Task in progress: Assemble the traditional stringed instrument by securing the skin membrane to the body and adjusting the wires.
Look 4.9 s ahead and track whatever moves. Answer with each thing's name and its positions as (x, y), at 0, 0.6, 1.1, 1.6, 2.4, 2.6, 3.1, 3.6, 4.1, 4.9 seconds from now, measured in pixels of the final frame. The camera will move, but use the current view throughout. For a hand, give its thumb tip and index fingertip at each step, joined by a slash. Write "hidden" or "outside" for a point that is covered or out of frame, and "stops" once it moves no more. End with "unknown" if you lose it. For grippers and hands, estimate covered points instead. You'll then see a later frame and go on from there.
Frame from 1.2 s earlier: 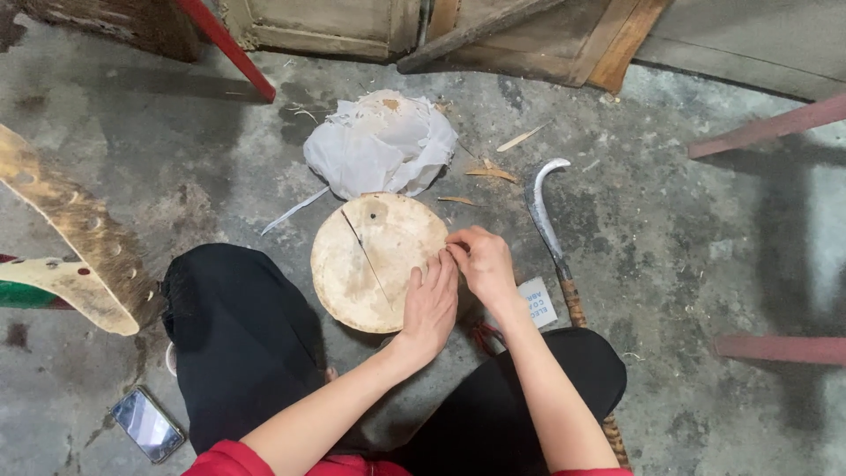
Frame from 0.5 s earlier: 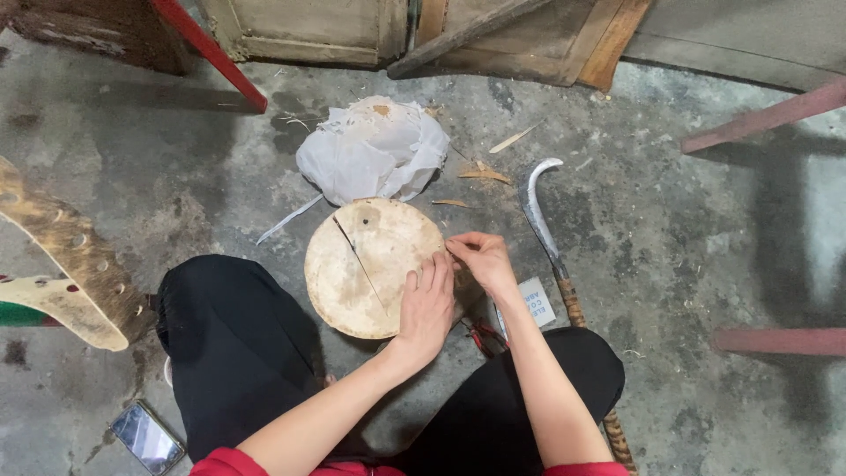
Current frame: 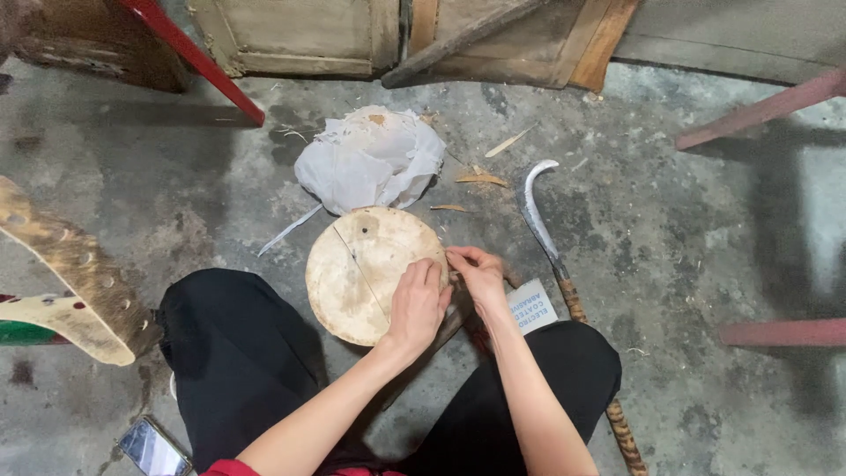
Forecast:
left hand: (449, 291)/(439, 269) (453, 291)/(446, 279) (449, 294)/(442, 280) (444, 288)/(443, 292) (445, 290)/(443, 296) (447, 291)/(442, 296) (445, 291)/(441, 300) (441, 289)/(439, 292) (434, 259)/(435, 255) (435, 261)/(437, 258)
right hand: (449, 253)/(449, 248) (448, 259)/(453, 252) (447, 258)/(453, 251) (458, 269)/(452, 256) (451, 274)/(448, 260) (448, 272)/(447, 261) (456, 263)/(445, 263) (442, 268)/(445, 257) (444, 264)/(447, 259) (440, 270)/(445, 261)

